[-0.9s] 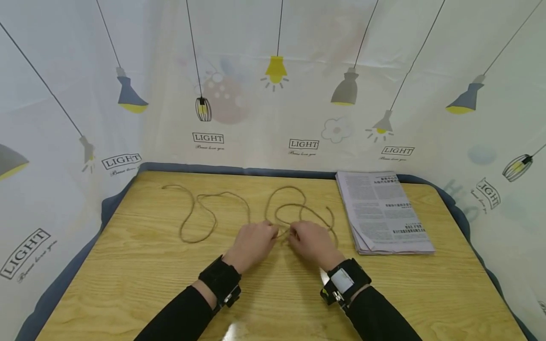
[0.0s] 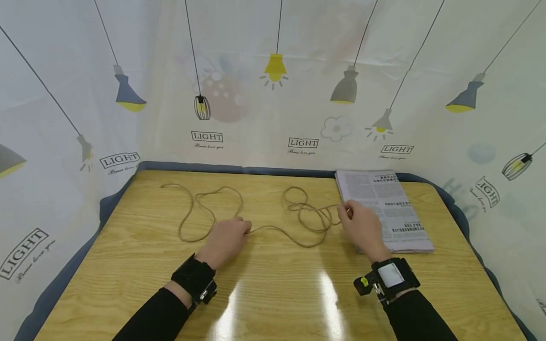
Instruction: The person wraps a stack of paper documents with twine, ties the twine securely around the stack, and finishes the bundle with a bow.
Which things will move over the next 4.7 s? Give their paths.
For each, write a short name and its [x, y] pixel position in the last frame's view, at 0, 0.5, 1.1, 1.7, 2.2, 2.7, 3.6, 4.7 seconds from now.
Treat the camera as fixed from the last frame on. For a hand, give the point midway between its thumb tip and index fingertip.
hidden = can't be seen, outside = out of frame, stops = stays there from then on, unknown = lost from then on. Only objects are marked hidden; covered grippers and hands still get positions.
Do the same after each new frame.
tan twine: [269, 226] [258, 226] [258, 227] [260, 231] [280, 247] [275, 253] [267, 233] [271, 228]
left hand: [249, 231] [221, 226] [193, 220] [248, 221] [275, 243] [266, 246] [233, 235] [229, 233]
right hand: [337, 208] [378, 202] [406, 205] [383, 209] [316, 210] [329, 203] [421, 212] [431, 247]

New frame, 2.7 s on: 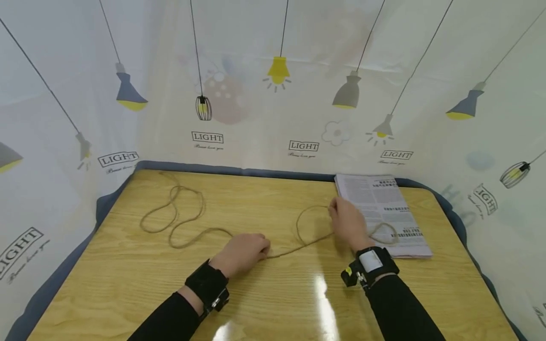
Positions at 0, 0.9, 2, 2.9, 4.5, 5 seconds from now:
tan twine: [275, 256] [267, 235] [270, 230] [273, 227] [265, 233] [266, 240]
left hand: [265, 249] [232, 237] [228, 235] [234, 237] unknown
right hand: [330, 206] [421, 217] [430, 253] [431, 234] [313, 228] [314, 232]

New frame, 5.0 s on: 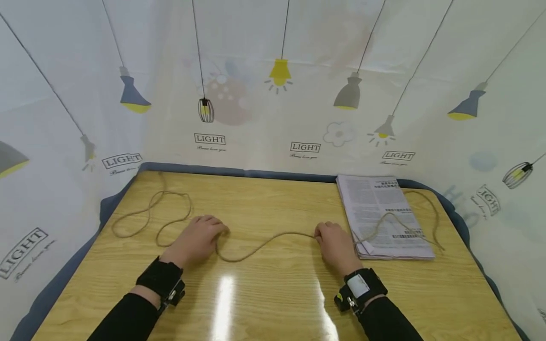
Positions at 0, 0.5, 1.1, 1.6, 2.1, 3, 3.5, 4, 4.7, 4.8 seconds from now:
tan twine: [268, 241] [268, 241] [269, 235] [272, 240] [273, 251] [278, 262] [279, 263] [277, 265] [284, 268] [284, 268]
left hand: [224, 229] [206, 239] [154, 230] [195, 233] [183, 240] [181, 249] [169, 252] [177, 245] [232, 234] [246, 235]
right hand: [315, 233] [324, 223] [329, 225] [358, 230] [387, 251] [426, 269] [430, 269] unknown

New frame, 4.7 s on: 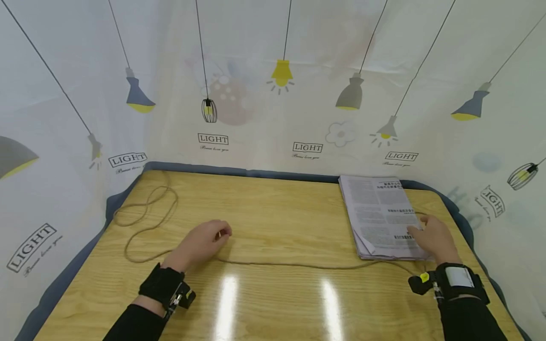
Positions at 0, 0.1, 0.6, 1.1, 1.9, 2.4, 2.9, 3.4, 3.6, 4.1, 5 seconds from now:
stack of printed papers: [385, 216] [385, 216] [383, 216] [382, 216] [382, 207] [352, 213] [295, 225] [275, 267] [270, 275] [270, 275] [286, 257]
left hand: [234, 233] [248, 234] [286, 243] [288, 246] [291, 245] [292, 219] [268, 212] [250, 244] [246, 249] [246, 253] [255, 244]
right hand: [409, 220] [413, 225] [404, 240] [404, 234] [408, 214] [384, 224] [328, 236] [304, 249] [300, 259] [304, 260] [317, 244]

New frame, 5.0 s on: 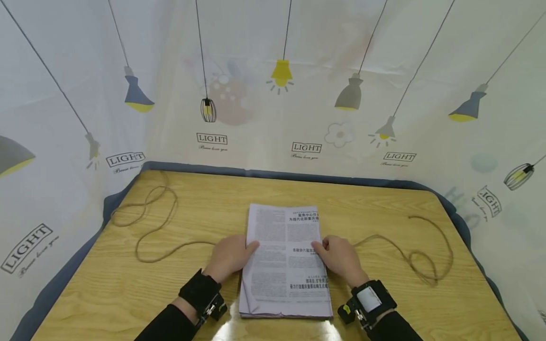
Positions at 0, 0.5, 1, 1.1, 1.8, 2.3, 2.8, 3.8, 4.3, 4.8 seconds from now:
tan twine: [200, 242] [200, 242] [200, 242] [200, 242] [222, 247] [222, 246] [223, 252] [218, 248] [274, 219] [281, 216]
left hand: [254, 244] [253, 240] [249, 239] [244, 237] [183, 213] [193, 207] [233, 193] [226, 190] [251, 198] [248, 218]
right hand: [316, 244] [317, 244] [318, 243] [320, 241] [328, 235] [323, 234] [281, 219] [306, 166] [390, 161] [446, 183]

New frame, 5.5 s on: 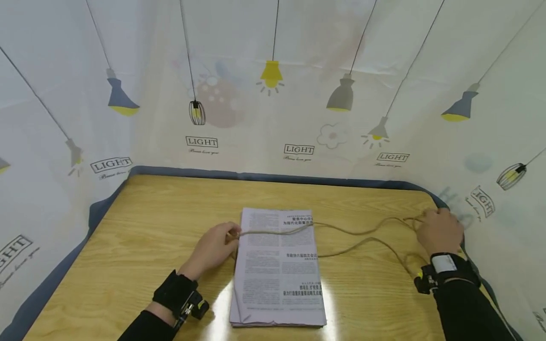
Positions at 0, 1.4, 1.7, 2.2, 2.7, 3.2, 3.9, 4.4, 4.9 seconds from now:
tan twine: [280, 233] [295, 247] [296, 242] [303, 239] [332, 250] [327, 236] [330, 234] [317, 228] [305, 229]
left hand: [242, 232] [238, 229] [240, 228] [260, 223] [331, 222] [321, 221] [319, 215] [373, 234] [365, 233]

